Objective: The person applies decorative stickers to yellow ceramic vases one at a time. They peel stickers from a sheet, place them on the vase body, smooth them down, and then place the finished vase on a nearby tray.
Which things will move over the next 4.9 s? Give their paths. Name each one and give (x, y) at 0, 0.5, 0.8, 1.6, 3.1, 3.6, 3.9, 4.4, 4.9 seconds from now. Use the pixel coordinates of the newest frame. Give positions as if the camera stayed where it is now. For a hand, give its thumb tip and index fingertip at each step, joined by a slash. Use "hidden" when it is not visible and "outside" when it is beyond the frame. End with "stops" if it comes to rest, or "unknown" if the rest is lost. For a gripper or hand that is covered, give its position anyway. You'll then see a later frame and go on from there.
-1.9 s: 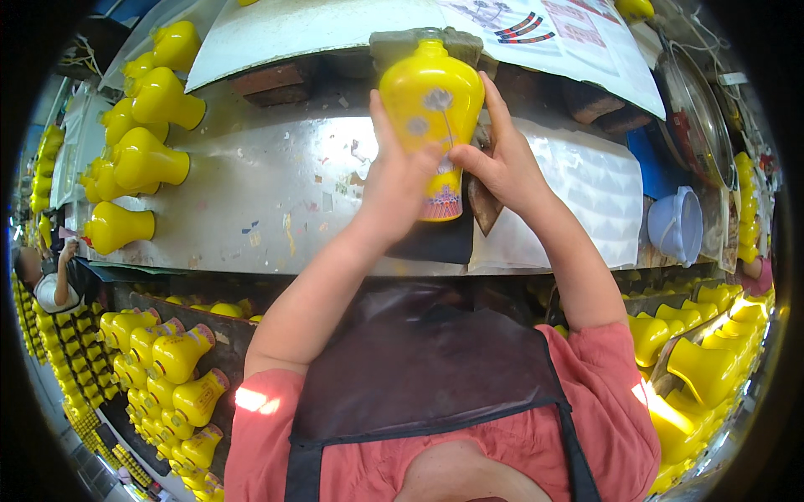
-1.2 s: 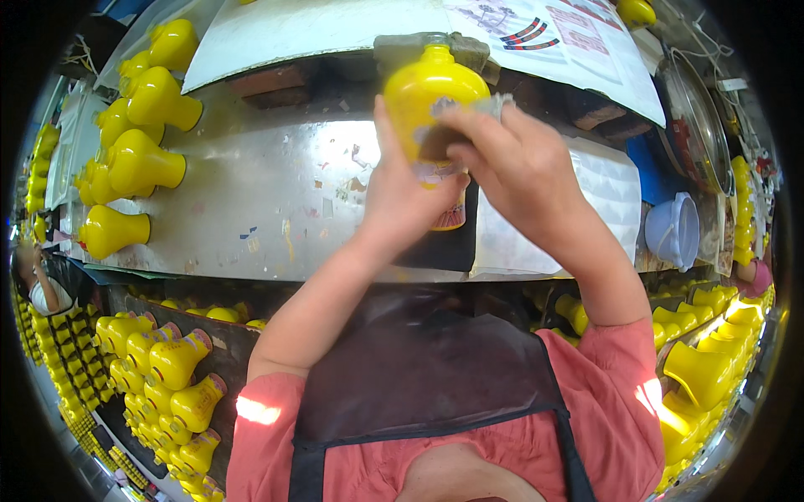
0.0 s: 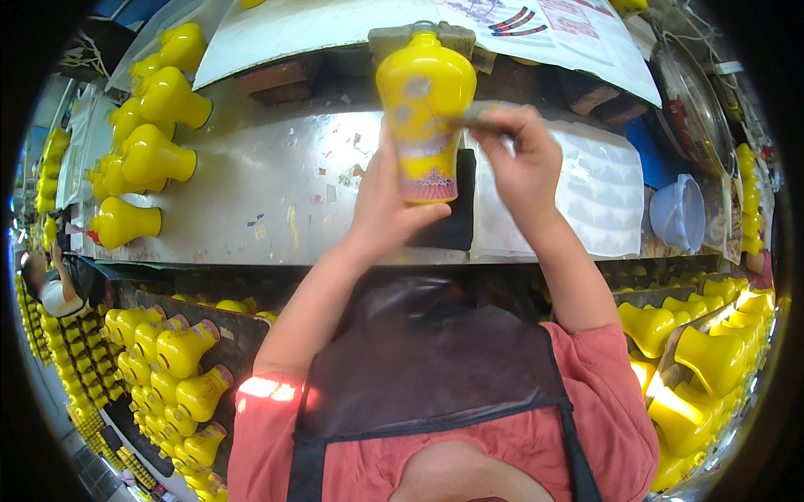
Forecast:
flat brown scraper: (467, 122) (477, 109) (497, 85) (433, 169) (461, 45) (495, 45) (491, 70) (484, 111) (497, 173)
left hand: (445, 210)/(388, 117) (439, 186)/(399, 106) (443, 182)/(408, 106) (441, 187)/(399, 122) (436, 71)/(417, 54) (422, 64)/(412, 61) (394, 57)/(409, 55) (382, 66)/(401, 60) (413, 134)/(370, 88)
right hand: (471, 144)/(480, 130) (473, 121)/(480, 106) (487, 94)/(496, 85) (468, 181)/(448, 165) (467, 30)/(465, 19) (491, 56)/(493, 34) (465, 138)/(456, 119) (486, 126)/(490, 103) (498, 135)/(488, 115)

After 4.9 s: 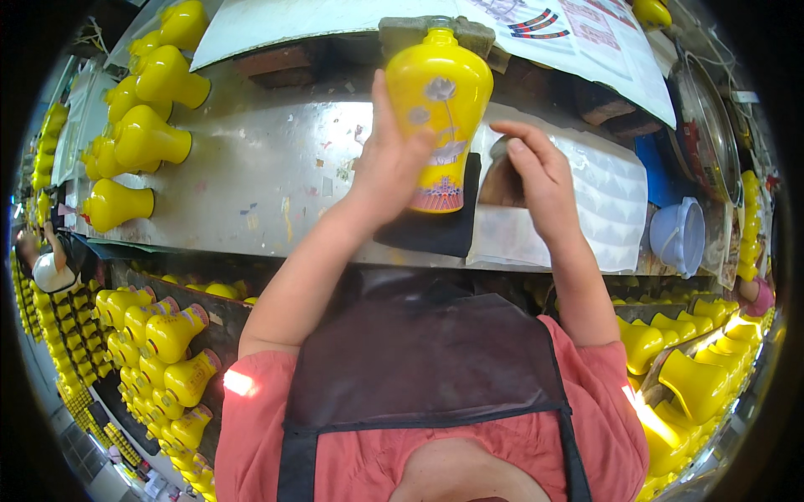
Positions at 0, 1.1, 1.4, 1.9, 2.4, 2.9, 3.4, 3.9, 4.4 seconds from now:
flat brown scraper: (502, 179) (479, 212) (506, 154) (479, 118) (495, 95) (414, 181) (429, 83) (450, 166) (483, 183)
left hand: (418, 131)/(376, 78) (445, 154)/(374, 83) (451, 164)/(374, 84) (445, 196)/(413, 100) (450, 198)/(415, 105) (434, 198)/(400, 123) (448, 201)/(405, 118) (435, 197)/(387, 111) (411, 127)/(360, 75)
right hand: (507, 141)/(499, 118) (461, 136)/(479, 92) (513, 116)/(493, 108) (482, 117)/(511, 86) (492, 124)/(492, 109) (445, 211)/(420, 190) (453, 116)/(433, 71) (473, 157)/(461, 152) (480, 114)/(465, 100)

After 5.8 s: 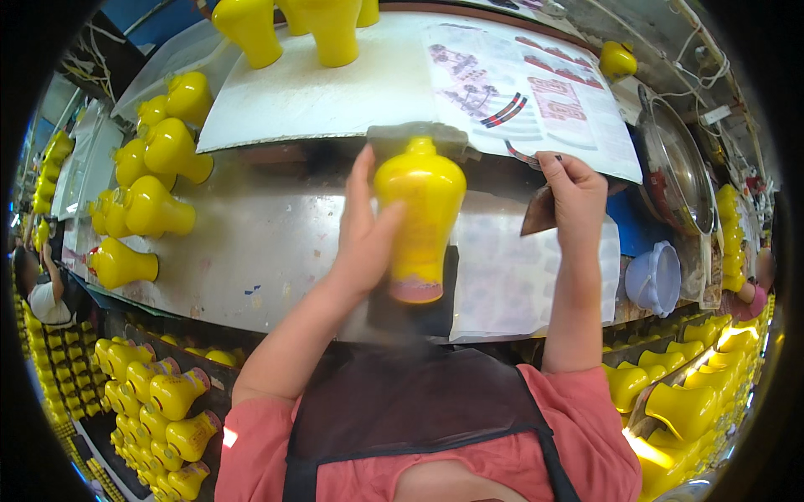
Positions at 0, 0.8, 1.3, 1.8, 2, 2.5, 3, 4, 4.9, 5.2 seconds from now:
yellow vase with flower decals: (420, 216) (422, 214) (426, 242) (428, 261) (428, 263) (428, 275) (423, 276) (428, 281) (425, 284) (421, 288)
flat brown scraper: (540, 212) (471, 216) (487, 267) (495, 287) (503, 285) (503, 308) (503, 314) (506, 314) (487, 309) (481, 332)
curved red and black decal strip: (523, 156) (426, 155) (439, 195) (439, 230) (440, 234) (430, 251) (421, 252) (426, 260) (433, 268) (435, 271)
left hand: (394, 200)/(373, 150) (407, 151)/(403, 157) (414, 190)/(409, 188) (413, 224)/(406, 220) (412, 229)/(405, 223) (413, 240)/(407, 230) (399, 226)/(408, 215) (401, 259)/(409, 233) (444, 227)/(440, 186) (431, 239)/(428, 200)
right hand: (541, 151)/(535, 166) (449, 152)/(457, 165) (469, 195)/(479, 198) (470, 214)/(478, 214) (480, 205)/(471, 184) (448, 245)/(446, 217) (448, 252)/(452, 217) (454, 257)/(453, 218) (444, 237)/(454, 211) (455, 254)/(460, 246)

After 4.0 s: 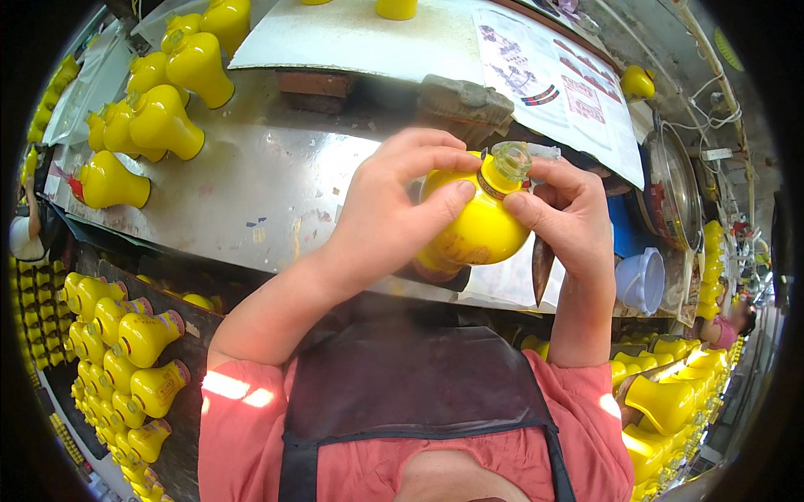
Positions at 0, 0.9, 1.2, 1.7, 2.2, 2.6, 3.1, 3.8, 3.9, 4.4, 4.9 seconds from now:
yellow vase with flower decals: (475, 218) (473, 221) (474, 221) (470, 221) (477, 225) (478, 220) (468, 206) stops
flat brown scraper: (543, 261) (521, 257) (518, 277) (516, 272) (531, 277) (531, 275) (530, 238) stops
curved red and black decal strip: (490, 190) (491, 192) (492, 193) (493, 192) (510, 202) (478, 213) (467, 188) (472, 189) stops
left hand: (459, 190)/(466, 169) (511, 163)/(508, 129) (497, 171)/(496, 139) (472, 195)/(490, 146) (491, 192)/(489, 174) (479, 183)/(482, 164) (459, 157)/(478, 134) (452, 180)/(483, 135) (451, 180)/(482, 134) (455, 179)/(484, 135) (462, 174)/(483, 136)
right hand: (505, 198)/(501, 167) (498, 179)/(503, 161) (510, 193)/(510, 190) (512, 197)/(514, 193) (516, 194)/(512, 167) (516, 206)/(513, 178) (504, 170)/(506, 161) (506, 174)/(510, 165) (505, 171)/(510, 163) (505, 170)/(503, 155) (499, 174)/(496, 156)

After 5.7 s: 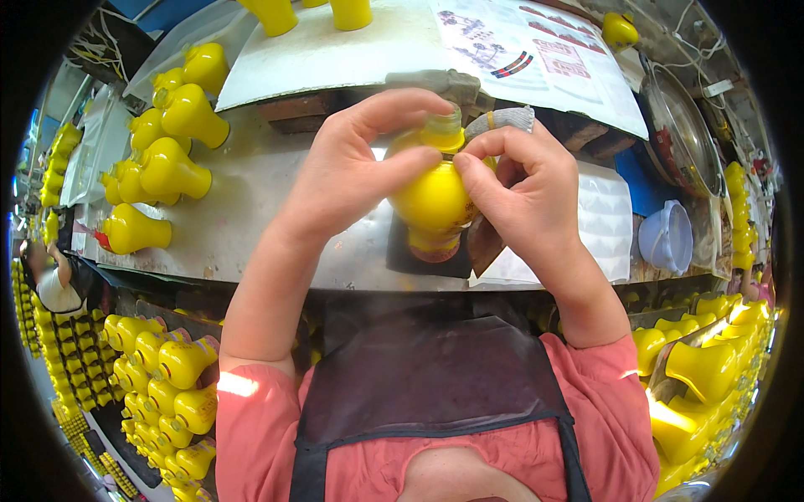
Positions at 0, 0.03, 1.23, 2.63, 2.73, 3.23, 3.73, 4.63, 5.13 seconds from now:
yellow vase with flower decals: (435, 192) (434, 192) (438, 173) (440, 173) (440, 173) (439, 172) (443, 181) (436, 189) (442, 197)
flat brown scraper: (486, 242) (486, 242) (509, 205) (513, 186) (514, 187) (521, 199) (521, 196) (492, 244) (497, 268)
curved red and black decal strip: (447, 157) (447, 157) (439, 132) (434, 137) (436, 139) (438, 136) (441, 142) hidden hidden
left hand: (431, 152)/(443, 111) (431, 152)/(443, 112) (425, 139)/(429, 93) (423, 131)/(432, 87) (423, 134)/(434, 89) (416, 131)/(431, 89) (419, 137)/(434, 93) (445, 117)/(441, 109) (457, 140)/(450, 123)
right hand: (462, 165)/(471, 158) (463, 164)/(472, 157) (472, 130)/(461, 127) (455, 130)/(457, 127) (454, 128)/(458, 127) (464, 127)/(462, 119) (461, 134)/(465, 129) (467, 183)/(447, 154) (482, 195)/(470, 175)

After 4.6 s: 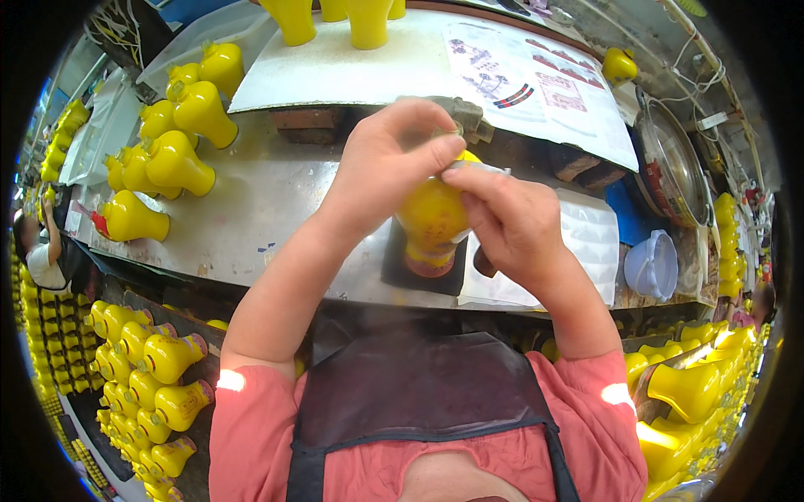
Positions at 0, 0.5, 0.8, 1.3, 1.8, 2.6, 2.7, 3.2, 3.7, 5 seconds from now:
yellow vase with flower decals: (436, 207) (441, 214) (444, 219) (445, 228) (444, 231) stops
flat brown scraper: (485, 261) (488, 283) (494, 284) (491, 295) (491, 284) (497, 267) (498, 261) (501, 266) (475, 313) hidden
left hand: (450, 141)/(447, 134) (460, 163)/(455, 148) (456, 172)/(450, 154) (452, 183)/(450, 163) (456, 190)/(451, 172) (439, 191)/(442, 152) (438, 196)/(441, 151) (430, 195)/(436, 147) (451, 180)/(442, 159) (443, 194)/(442, 170)
right hand: (465, 204)/(450, 176) (478, 215)/(469, 195) (485, 213)/(480, 191) (478, 230)/(480, 204) (484, 215)/(480, 190) (462, 188)/(449, 169) (454, 186)/(445, 170) (459, 197)/(448, 178) (457, 244)/(452, 225) (453, 262)/(442, 248)

